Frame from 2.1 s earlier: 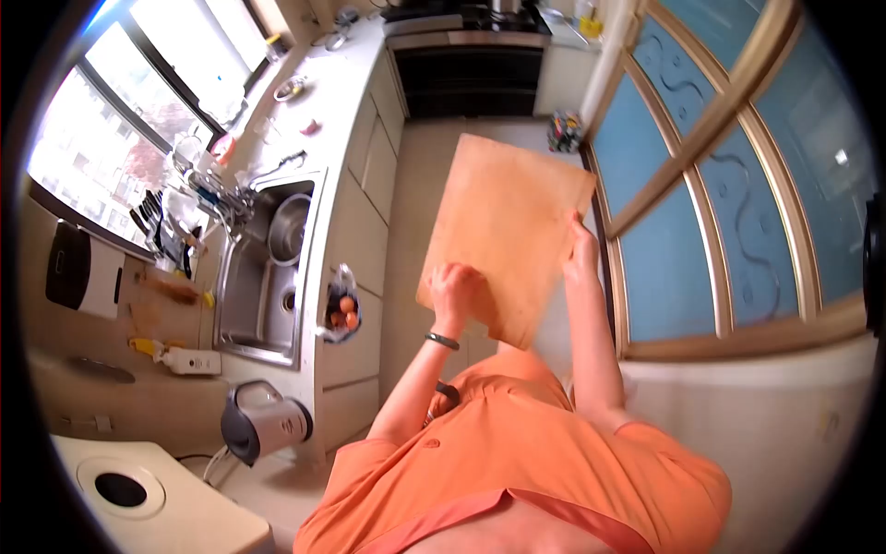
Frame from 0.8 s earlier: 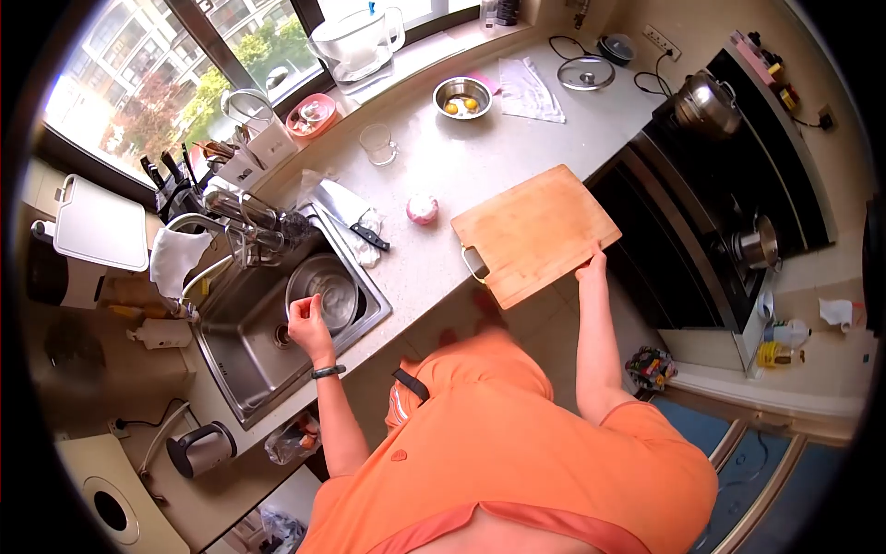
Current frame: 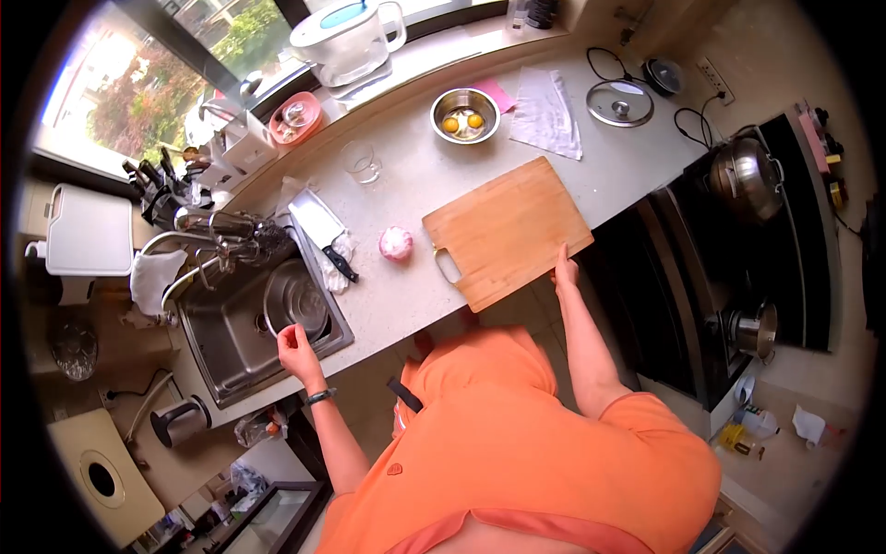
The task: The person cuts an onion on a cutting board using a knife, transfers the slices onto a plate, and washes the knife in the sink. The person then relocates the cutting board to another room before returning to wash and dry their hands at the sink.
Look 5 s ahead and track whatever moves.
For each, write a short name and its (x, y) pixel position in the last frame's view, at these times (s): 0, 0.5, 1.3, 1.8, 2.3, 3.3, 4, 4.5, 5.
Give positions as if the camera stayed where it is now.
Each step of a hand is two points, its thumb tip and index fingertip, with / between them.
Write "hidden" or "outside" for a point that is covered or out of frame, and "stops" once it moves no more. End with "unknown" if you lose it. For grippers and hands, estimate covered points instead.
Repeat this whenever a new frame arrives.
white plate: hidden hidden hidden hidden (591, 257) (606, 276) (497, 330) (398, 295) (555, 125)
left hand: (296, 324)/(296, 327) (433, 329)/(437, 311) (553, 329)/(562, 320) (555, 328)/(561, 319) (551, 327)/(555, 318) (553, 341)/(560, 329) (396, 417)/(398, 411) (362, 410)/(363, 402) (432, 269)/(436, 254)
right hand: (562, 241)/(553, 262) (590, 295)/(581, 300) (623, 294)/(617, 289) (609, 265)/(608, 268) (584, 260)/(586, 262) (606, 293)/(606, 292) (531, 321)/(534, 319) (433, 275)/(429, 279) (567, 141)/(564, 139)

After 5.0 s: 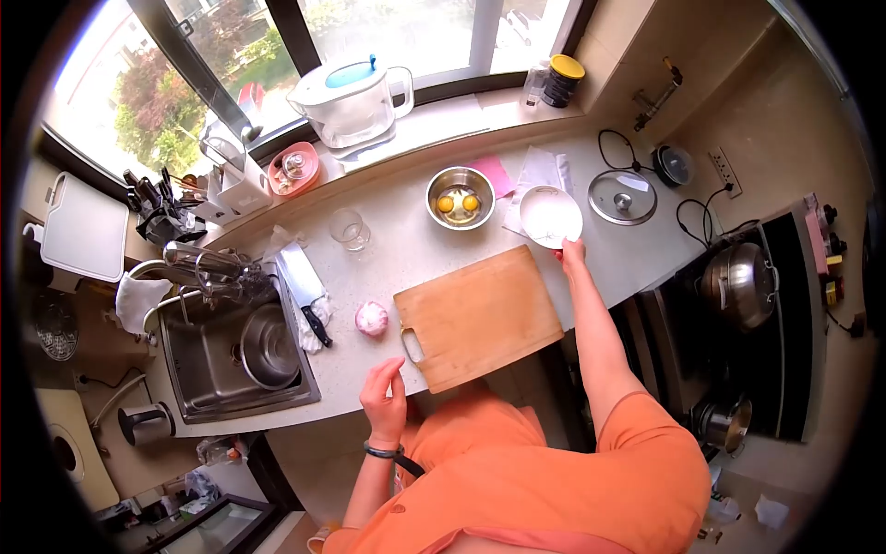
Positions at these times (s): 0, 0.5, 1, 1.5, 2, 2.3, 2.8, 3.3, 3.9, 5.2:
white plate: (551, 217) (543, 203) (543, 203) (543, 203) (543, 203) (543, 203) (541, 206) (457, 201) stops
steel bowl with eggs: (460, 198) (460, 198) (461, 163) (457, 115) stops
pink cloth: (491, 176) (491, 176) (491, 176) (491, 176) (472, 186) (420, 214) stops
cleaver with black handle: (303, 288) (303, 288) (303, 288) (303, 288) (303, 288) (303, 288) (303, 288) (303, 288) (301, 283) (496, 281)
left hand: (394, 372)/(400, 360) (402, 357)/(406, 345) (391, 371)/(395, 361) (386, 375)/(389, 365) (392, 359)/(395, 347) (391, 360)/(396, 348) (325, 378)/(333, 391) (297, 404)/(301, 409) (241, 423)/(212, 412) (384, 326)/(364, 301)
right hand: (560, 237)/(557, 233) (511, 212)/(510, 224) (490, 177)/(483, 188) (479, 128)/(474, 135) (451, 207)/(453, 202) (489, 193)/(494, 195) (569, 213)/(570, 217) (485, 204)/(488, 209) (312, 332)/(314, 316) (519, 319)/(529, 322)

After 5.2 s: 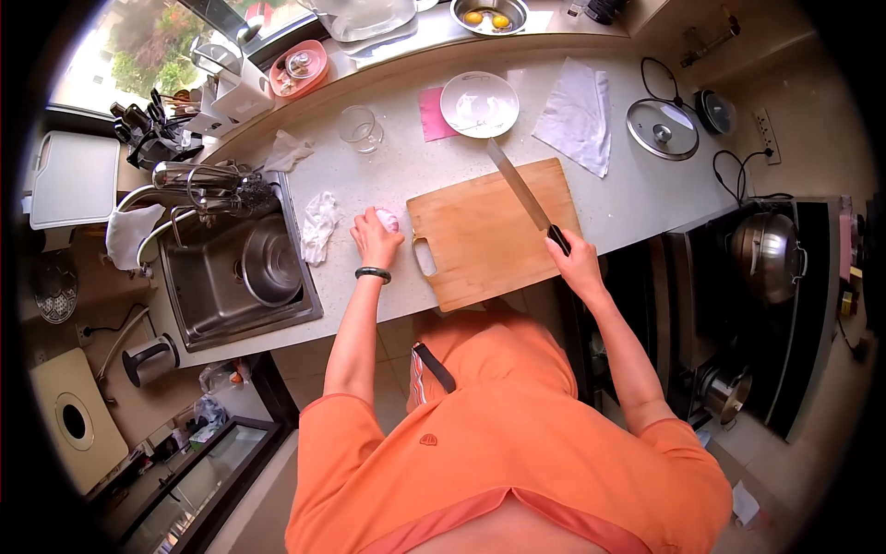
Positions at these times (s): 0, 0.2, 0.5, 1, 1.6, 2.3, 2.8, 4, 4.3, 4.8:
cleaver with black handle: (525, 194) (538, 188) (521, 206) (506, 226) (501, 225) (491, 222) (500, 234) (504, 221) (499, 228) (495, 227)
peeled red onion: (385, 222) (459, 230) (498, 232) (493, 233) stops
left hand: (394, 236)/(373, 208) (465, 243)/(452, 207) (499, 256)/(492, 206) (499, 251)/(482, 227) (496, 251)/(483, 228) (497, 252)/(485, 230) (507, 247)/(488, 223) (488, 250)/(490, 225) (492, 238)/(492, 227) (491, 233)/(489, 228)
right hand: (548, 239)/(558, 244) (563, 230)/(569, 235) (552, 250)/(556, 251) (538, 270)/(550, 274) (533, 269)/(544, 275) (523, 266)/(532, 269) (519, 267)/(526, 273) (531, 256)/(542, 258) (529, 267)/(543, 270) (523, 265)/(533, 269)

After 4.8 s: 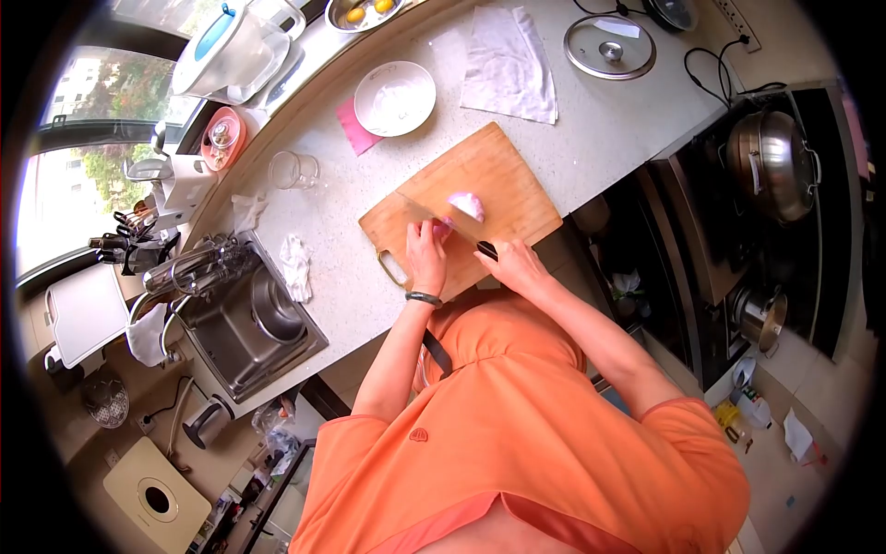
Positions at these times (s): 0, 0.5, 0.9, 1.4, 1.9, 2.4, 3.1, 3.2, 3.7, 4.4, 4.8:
cleaver with black handle: (442, 222) (438, 220) (436, 223) (435, 224) (429, 223) (428, 224) (415, 207) (413, 175) (412, 107) (427, 130) (425, 232)
left hand: (438, 231)/(435, 226) (437, 232)/(435, 229) (436, 232)/(433, 229) (436, 234)/(433, 231) (435, 234)/(432, 234) (436, 236)/(431, 232) (350, 204)/(332, 184) (395, 170)/(365, 124) (417, 104)/(399, 70) (324, 73)/(322, 56) (422, 245)/(419, 237)
right hand: (479, 253)/(495, 252) (475, 255)/(491, 254) (469, 251)/(484, 250) (467, 251)/(482, 251) (462, 251)/(477, 250) (462, 255)/(479, 254) (487, 228)/(499, 215) (478, 191)/(494, 179) (449, 98)/(461, 93) (488, 143)/(501, 136) (470, 267)/(486, 264)

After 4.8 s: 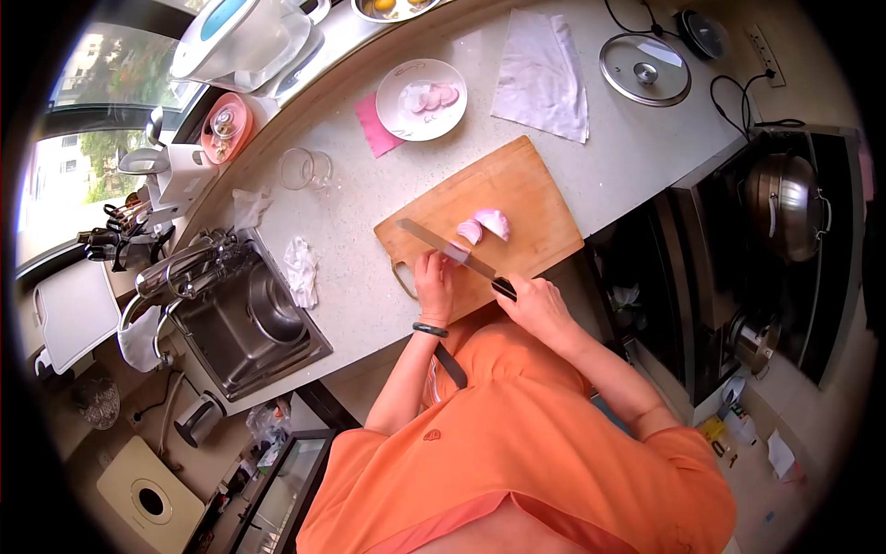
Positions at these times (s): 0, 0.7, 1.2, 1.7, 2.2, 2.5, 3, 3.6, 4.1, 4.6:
cleaver with black handle: (453, 252) (453, 244) (444, 247) (448, 252) (440, 244) (443, 239) (439, 185) (457, 104) (500, 138) (549, 167)
left hand: (445, 261)/(442, 253) (451, 258)/(450, 255) (448, 259)/(448, 253) (447, 260)/(446, 253) (448, 260)/(448, 256) (448, 260)/(448, 257) (372, 188)/(350, 159) (459, 91)/(471, 70) (395, 136)/(393, 125) (401, 165)/(397, 155)
right hand: (499, 292)/(514, 289) (488, 277)/(500, 276) (484, 281)/(498, 281) (486, 288)/(501, 286) (477, 276)/(490, 276) (477, 274)/(489, 274) (508, 221)/(522, 210) (506, 109)/(508, 112) (568, 163)/(586, 162) (598, 218)/(615, 217)

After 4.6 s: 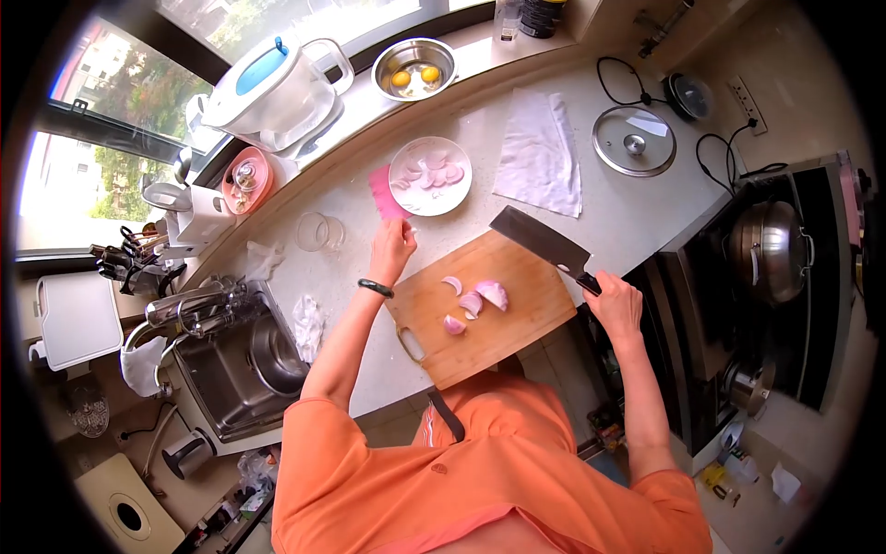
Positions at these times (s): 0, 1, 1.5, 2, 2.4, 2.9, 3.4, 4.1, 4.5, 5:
cleaver with black handle: (544, 242) (568, 261) (490, 313) (474, 322) (461, 330) (454, 328) (457, 328) (442, 328) (446, 332) (453, 320)
left hand: (410, 237)/(407, 228) (454, 119)/(451, 123) (455, 336)/(438, 317) (452, 339)/(445, 325) (450, 330)/(449, 324) (443, 332)/(444, 327) stops
right hand: (588, 288)/(603, 286) (594, 311)/(605, 314) (526, 351)/(531, 346) (507, 356)/(515, 352) (498, 361)/(507, 358) (490, 356)/(500, 354) (487, 358)/(496, 359) (476, 358)/(487, 356) (476, 362)/(487, 361) (485, 356)/(496, 355)

